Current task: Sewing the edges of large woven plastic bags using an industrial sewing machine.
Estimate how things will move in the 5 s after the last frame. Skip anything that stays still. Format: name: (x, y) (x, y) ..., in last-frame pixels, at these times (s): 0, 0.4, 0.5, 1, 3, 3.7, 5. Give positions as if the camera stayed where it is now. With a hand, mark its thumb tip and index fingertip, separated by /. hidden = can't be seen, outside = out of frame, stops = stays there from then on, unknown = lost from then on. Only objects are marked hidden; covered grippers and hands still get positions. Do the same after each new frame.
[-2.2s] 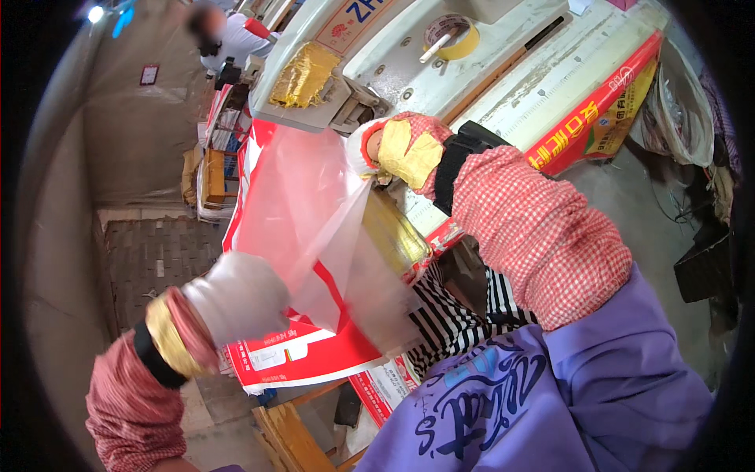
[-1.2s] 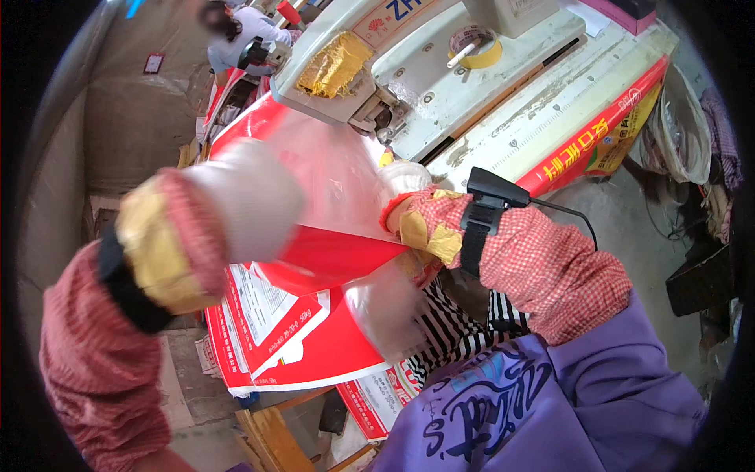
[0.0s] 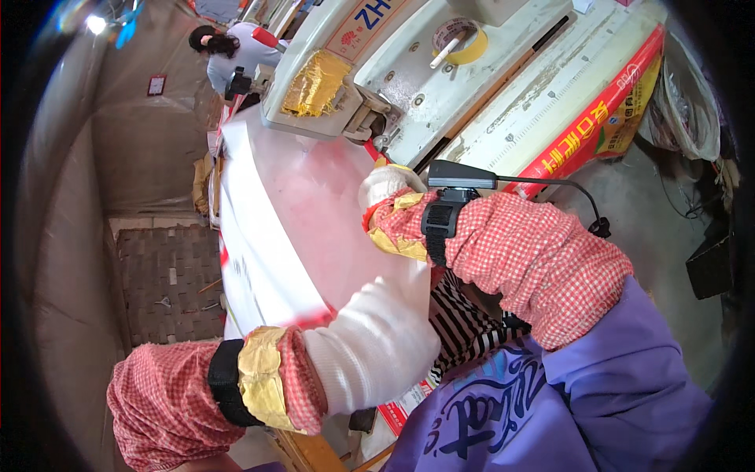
red and white woven LUXI bag: (277, 242) (299, 217) (283, 209) (287, 231) (299, 331) (297, 360) (401, 406)
left hand: (442, 342)/(442, 324) (433, 317)/(433, 307) (383, 270)/(380, 267) (442, 298)/(439, 290) (375, 422)/(388, 417) (382, 422)/(392, 407) (496, 429)/(497, 429)
right hand: (468, 172)/(459, 171) (423, 172)/(419, 175) (426, 174)/(427, 177) (416, 151)/(431, 140) (414, 264)/(415, 245) (429, 281)/(417, 279) (440, 317)/(430, 307)

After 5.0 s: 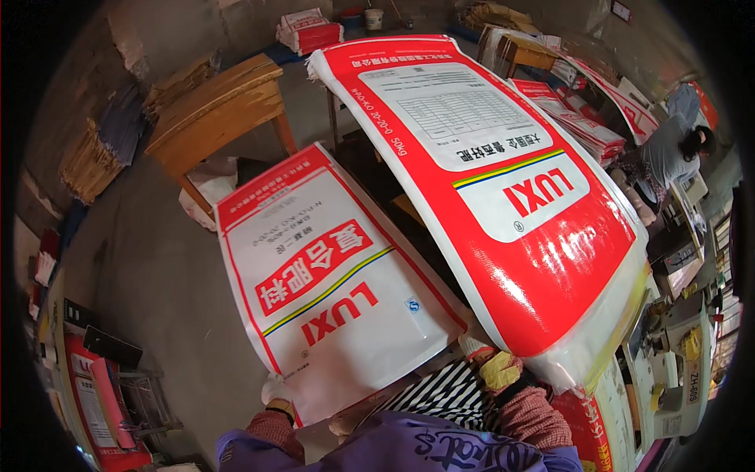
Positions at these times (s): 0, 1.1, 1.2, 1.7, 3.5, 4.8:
red and white woven LUXI bag: (324, 283) (397, 340) stops
red and white woven LUXI bag: (495, 171) (495, 171) (495, 171) (495, 168) (457, 187) (500, 202)
left hand: (279, 377)/(278, 377) (490, 304)/(503, 290) (544, 353)/(562, 331) (568, 335)/(567, 330) (649, 268)/(661, 265) (712, 202)/(709, 185)
right hand: (458, 333)/(465, 318) (516, 425)/(511, 401) (578, 387)/(576, 371) (598, 359)/(595, 349) (614, 238)/(614, 231) (552, 366)/(548, 354)

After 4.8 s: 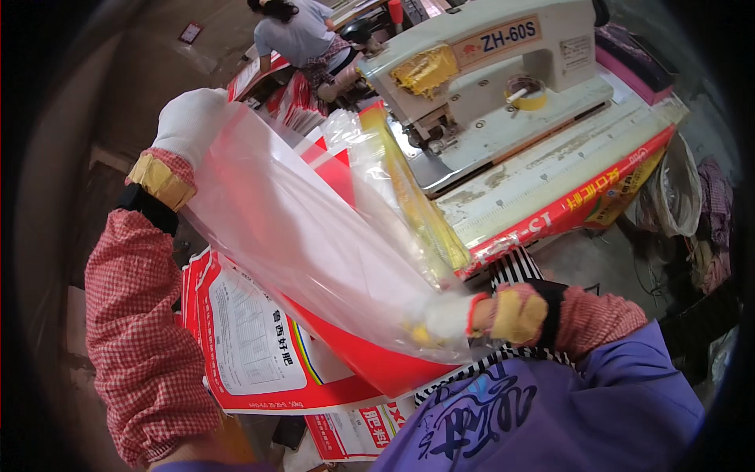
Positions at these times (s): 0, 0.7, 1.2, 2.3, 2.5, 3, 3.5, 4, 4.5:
red and white woven LUXI bag: (301, 289) (305, 306) (318, 300) (380, 288) (388, 279) (339, 246) (323, 197) (306, 221) (306, 203)
left hand: (220, 111)/(210, 112) (240, 113)/(237, 109) (301, 103)/(300, 101) (391, 164)/(394, 159) (401, 161)/(405, 158) (336, 96)/(341, 88) (465, 283)/(461, 285) (437, 338)/(419, 314) (400, 313)/(432, 298)
right hand: (408, 322)/(399, 319) (399, 288)/(394, 269) (369, 290)/(365, 282) (506, 307)/(509, 289) (505, 317)/(513, 292) (422, 179)/(425, 181) (426, 184)/(424, 183) (421, 182)/(420, 177) (422, 190)/(429, 190)

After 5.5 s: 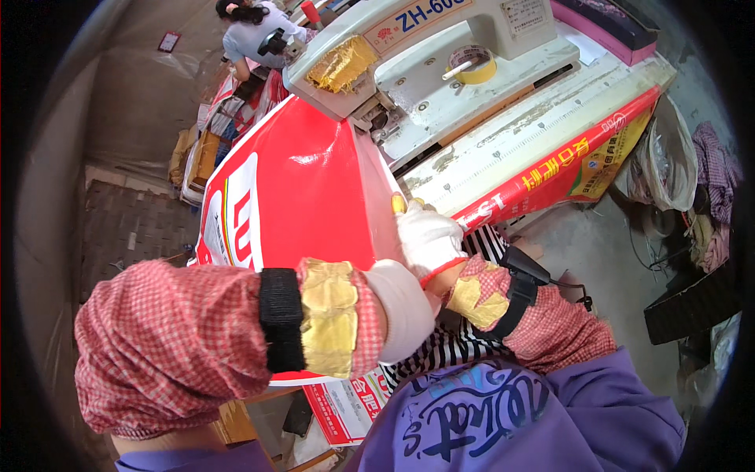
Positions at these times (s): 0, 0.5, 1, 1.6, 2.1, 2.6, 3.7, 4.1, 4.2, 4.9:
red and white woven LUXI bag: (277, 212) (275, 232) (285, 231) (291, 232) (289, 197) (280, 237) (273, 170) (275, 215) (279, 218) (244, 143)
left hand: (393, 337)/(393, 322) (373, 370)/(370, 364) (402, 359)/(399, 347) (393, 351)/(389, 344) (257, 250)/(247, 243) (382, 328)/(378, 323) (366, 248)/(381, 230) (355, 314)/(360, 305) (395, 334)/(396, 327) (326, 154)/(326, 155)
right hand: (406, 220)/(411, 214) (400, 193)/(388, 175) (376, 264)/(374, 256) (395, 188)/(397, 175) (393, 201)/(396, 193) (381, 180)/(390, 181) (407, 232)/(407, 209) (394, 208)/(399, 207) (390, 179)/(397, 187) (345, 201)/(347, 155)

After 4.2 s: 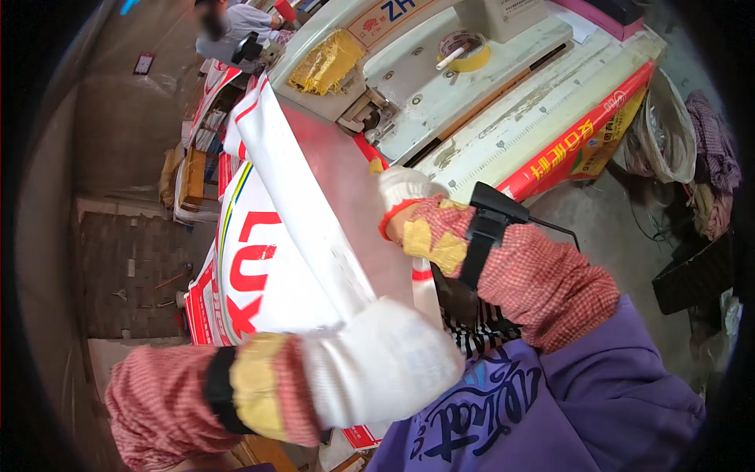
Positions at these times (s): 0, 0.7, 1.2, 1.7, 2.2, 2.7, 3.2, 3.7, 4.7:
red and white woven LUXI bag: (277, 242) (226, 165) (196, 250) (255, 312) (288, 405) (376, 421) (372, 412) (381, 408) (347, 422)
left hand: (418, 352)/(418, 345) (317, 165)/(316, 166) (190, 345)/(170, 338) (269, 385)/(282, 371) outside/(353, 464) (481, 447)/(484, 445) (457, 428)/(458, 429) (404, 425)/(395, 430) (357, 366)/(353, 355)
right hand: (387, 184)/(395, 190) (344, 213)/(340, 165) (270, 281)/(277, 272) (351, 362)/(346, 346) (356, 286)/(357, 276) (382, 350)/(395, 352) (387, 343)/(383, 337) (409, 362)/(409, 364) (372, 360)/(382, 349)

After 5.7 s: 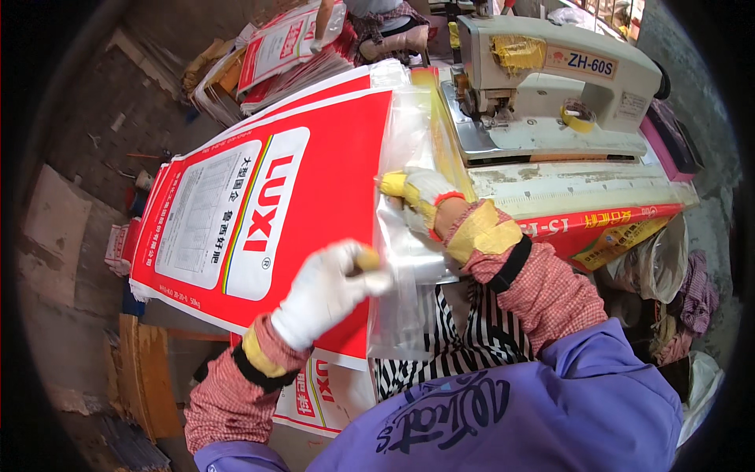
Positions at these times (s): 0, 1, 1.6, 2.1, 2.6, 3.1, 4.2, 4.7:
red and white woven LUXI bag: (260, 212) (253, 221) (250, 237) (269, 240) (281, 210) (286, 227) (340, 268) (341, 265)
left hand: (385, 270)/(372, 263) (335, 254)/(331, 247) (379, 115)/(379, 112) (339, 55)/(336, 57) outside outside (440, 108)/(444, 99) (444, 116)/(442, 117)
right hand: (378, 190)/(380, 189) (350, 134)/(340, 143) (306, 166)/(306, 151) (302, 248)/(288, 233) (445, 251)/(445, 232) (477, 212)/(482, 169) (520, 274)/(515, 266) (514, 296)/(523, 290)

